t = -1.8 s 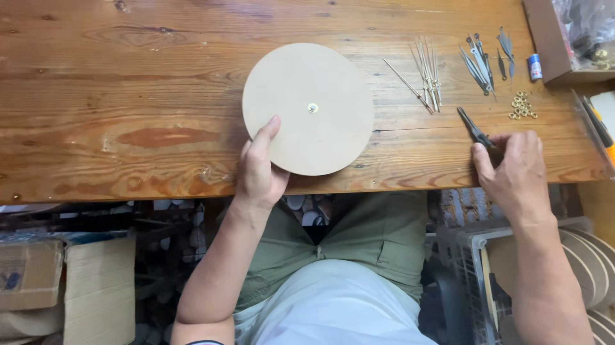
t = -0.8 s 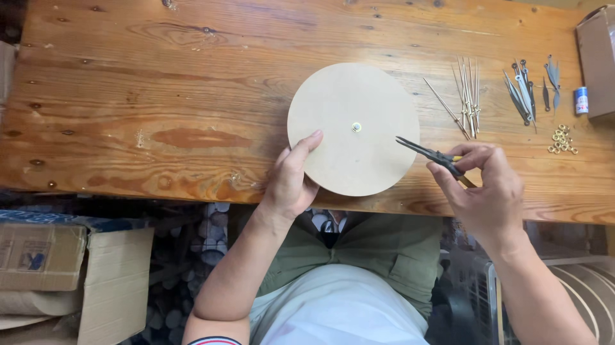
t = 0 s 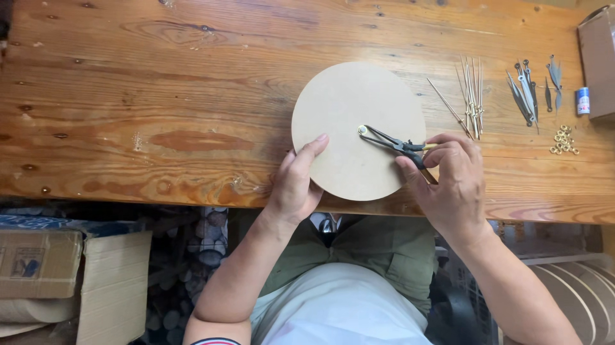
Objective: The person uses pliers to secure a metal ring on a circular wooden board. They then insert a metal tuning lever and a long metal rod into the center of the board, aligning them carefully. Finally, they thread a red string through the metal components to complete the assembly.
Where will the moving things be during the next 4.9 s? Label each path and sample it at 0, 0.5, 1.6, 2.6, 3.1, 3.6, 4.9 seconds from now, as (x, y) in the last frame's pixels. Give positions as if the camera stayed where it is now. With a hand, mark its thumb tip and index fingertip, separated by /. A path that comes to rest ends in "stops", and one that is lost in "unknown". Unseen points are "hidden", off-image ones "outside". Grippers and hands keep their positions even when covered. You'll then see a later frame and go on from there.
round wooden board: (359, 130) (359, 129) (371, 135) (367, 105) (372, 102) (366, 113) (399, 111)
yellow-handled needle-nose pliers: (404, 148) (400, 150) (408, 150) (417, 139) (414, 134) (407, 137) (439, 145)
left hand: (327, 133)/(330, 127) (326, 132)/(329, 127) (335, 120)/(341, 109) (342, 146)/(330, 123) (322, 117)/(324, 84) (326, 109)/(326, 89) (331, 116)/(359, 88)
right hand: (401, 158)/(429, 166) (406, 159)/(419, 169) (421, 157)/(414, 143) (424, 149)/(427, 129) (423, 145)/(424, 124) (417, 146)/(415, 127) (447, 153)/(448, 135)

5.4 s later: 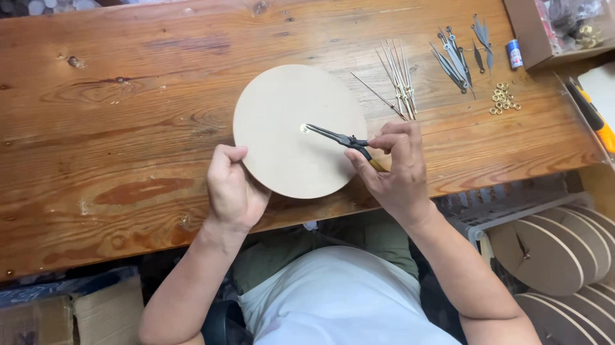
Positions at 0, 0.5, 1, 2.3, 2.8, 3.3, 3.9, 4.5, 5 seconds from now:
round wooden board: (301, 130) (300, 122) (281, 106) (277, 98) (282, 94) (278, 90) (280, 91) (281, 86) (279, 84)
yellow-handled needle-nose pliers: (349, 142) (369, 139) (332, 126) (329, 112) (340, 109) (334, 103) (332, 106) (335, 104) (329, 99)
left hand: (246, 144)/(267, 117) (261, 120)/(272, 110) (250, 118)/(257, 107) (235, 93)/(249, 98) (239, 89)/(256, 93) (235, 84)/(250, 86) (237, 85)/(249, 88) (237, 81)/(250, 87) (233, 81)/(250, 85)
right hand: (349, 150)/(374, 146) (369, 146)/(393, 163) (334, 135)/(360, 145) (341, 118)/(331, 93) (342, 116)/(371, 119) (336, 106)/(364, 122) (344, 111)/(344, 94) (344, 112)/(343, 96) (337, 105)/(337, 95)

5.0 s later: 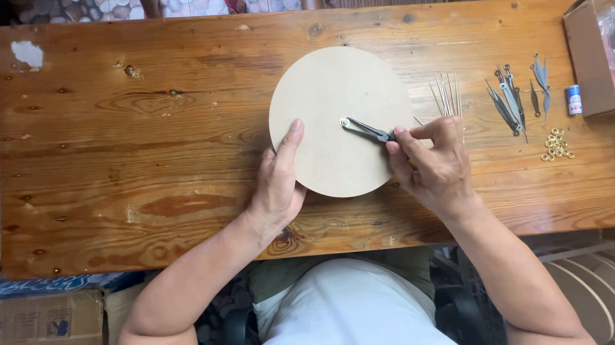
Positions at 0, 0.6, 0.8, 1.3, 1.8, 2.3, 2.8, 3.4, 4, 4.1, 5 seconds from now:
round wooden board: (342, 122) (336, 101) (339, 104) (330, 88) (338, 90) (334, 95) (335, 100) (337, 102) (339, 105) stops
yellow-handled needle-nose pliers: (386, 137) (382, 120) (388, 119) (378, 105) (391, 98) (395, 104) (383, 107) (381, 112) (382, 115) stops
left hand: (298, 116)/(311, 119) (300, 121)/(310, 111) (284, 102)/(302, 81) (290, 83)/(303, 86) (299, 87)/(314, 84) (298, 95)/(311, 88) (297, 101)/(308, 92) (300, 103)/(312, 94) (301, 105)/(311, 94) (297, 103)/(309, 92) (304, 99)/(316, 98)
right hand: (395, 144)/(395, 134) (392, 128)/(393, 118) (399, 125)/(398, 116) (389, 112)/(389, 101) (396, 103)/(427, 117) (397, 109)/(427, 123) (384, 114)/(413, 125) (378, 118)/(409, 127) (389, 121)/(388, 107) (389, 122)/(387, 109) (386, 124)/(376, 105)

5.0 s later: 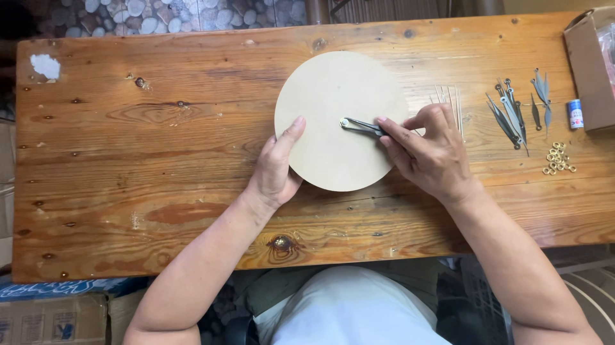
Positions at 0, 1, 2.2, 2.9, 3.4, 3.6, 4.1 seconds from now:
round wooden board: (342, 121) (328, 104) (347, 114) (342, 114) (341, 118) stops
yellow-handled needle-nose pliers: (381, 132) (366, 125) (389, 127) (395, 135) (404, 125) (397, 126) (391, 124)
left hand: (305, 113)/(317, 111) (295, 118)/(306, 106) (309, 111)/(322, 103) (307, 111)/(317, 105) (305, 110)/(316, 106) (306, 113)/(318, 108) (306, 114)/(321, 110)
right hand: (385, 137)/(376, 119) (369, 131)/(365, 114) (393, 133)/(386, 115) (389, 141)/(428, 146) (399, 133)/(430, 146) (399, 129)/(429, 145) (392, 128)/(423, 142)

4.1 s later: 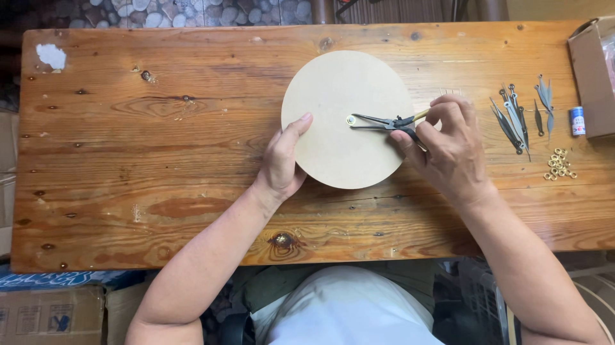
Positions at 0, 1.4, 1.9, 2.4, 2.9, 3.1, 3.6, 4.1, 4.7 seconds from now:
round wooden board: (348, 120) (347, 121) (348, 120) (347, 119) (344, 117) (343, 117) (336, 112) (338, 106) (343, 117)
yellow-handled needle-nose pliers: (396, 125) (397, 125) (396, 128) (393, 130) (388, 130) (387, 131) (378, 132) (381, 127) (391, 133)
left hand: (312, 112)/(326, 109) (310, 113)/(323, 112) (310, 113)/(325, 113) (309, 113)/(323, 112) (306, 112)/(319, 110) (307, 116)/(319, 113) (298, 122)/(305, 116) (301, 125)/(310, 104) (313, 122)/(316, 109)
right hand: (396, 129)/(427, 144) (401, 129)/(430, 149) (405, 134)/(421, 142) (405, 136)/(394, 112) (398, 137)/(385, 119) (397, 139)/(386, 122) (388, 141)/(377, 123) (392, 136)/(382, 118) (406, 138)/(392, 119)

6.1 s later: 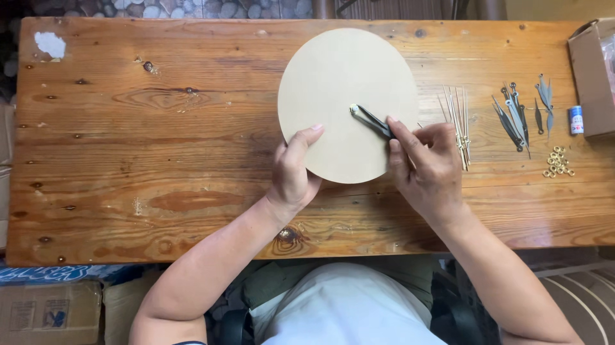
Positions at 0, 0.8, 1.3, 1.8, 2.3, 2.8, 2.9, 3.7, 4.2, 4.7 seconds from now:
yellow-handled needle-nose pliers: (389, 131) (400, 121) (402, 129) (401, 129) (400, 129) (399, 125) (402, 127) (401, 126) (403, 123) (409, 137)
left hand: (321, 125)/(319, 121) (314, 113)/(325, 103) (313, 105)/(329, 96) (316, 103)/(330, 94) (321, 107)/(331, 104) (316, 106)/(326, 103) (316, 104)/(326, 103) (317, 105)/(325, 102) (315, 106)/(324, 102) (312, 113)/(328, 107)
right hand: (397, 141)/(391, 119) (405, 129)/(429, 146) (410, 135)/(430, 148) (406, 141)/(424, 134) (410, 139)/(395, 118) (405, 132)/(398, 109) (408, 133)/(424, 117) (410, 135)/(421, 133) (408, 132)/(428, 138) (420, 136)/(439, 160)

